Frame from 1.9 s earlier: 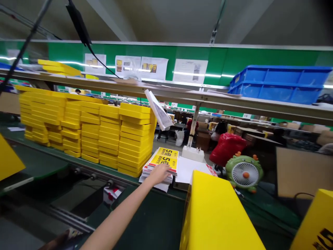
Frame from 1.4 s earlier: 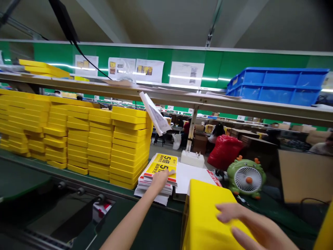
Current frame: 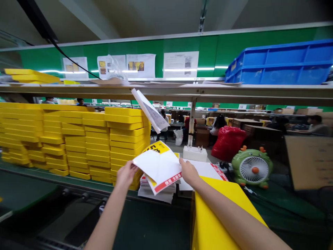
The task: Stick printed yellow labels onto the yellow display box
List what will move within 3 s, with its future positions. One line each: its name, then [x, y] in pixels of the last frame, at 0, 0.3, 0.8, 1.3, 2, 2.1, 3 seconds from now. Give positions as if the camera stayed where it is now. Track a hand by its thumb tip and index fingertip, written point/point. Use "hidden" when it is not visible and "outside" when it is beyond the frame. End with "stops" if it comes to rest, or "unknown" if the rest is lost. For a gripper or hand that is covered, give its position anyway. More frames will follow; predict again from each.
printed yellow label: [155, 165] [90, 180] [218, 195] [272, 239] [264, 233] [263, 233] [259, 231]
printed yellow label: [158, 149] [156, 170] stops
white backing sheet with red stripe: [164, 174] [169, 183] stops
left hand: [134, 159]/[135, 161] [67, 185]/[67, 184] [191, 247]/[167, 187] [234, 245]/[224, 245] [221, 229]/[214, 239] stops
right hand: [179, 168]/[181, 165] [176, 174]/[177, 171] [232, 208]/[228, 201] [291, 244]/[264, 225] [283, 244]/[270, 237] [281, 243]/[272, 238] [278, 242]/[271, 238]

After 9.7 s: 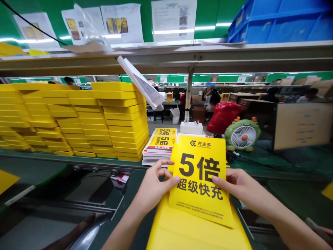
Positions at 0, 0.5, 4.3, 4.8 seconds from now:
right hand: [212, 179]/[202, 177] [209, 177]/[200, 173] [249, 163]/[251, 162] unknown

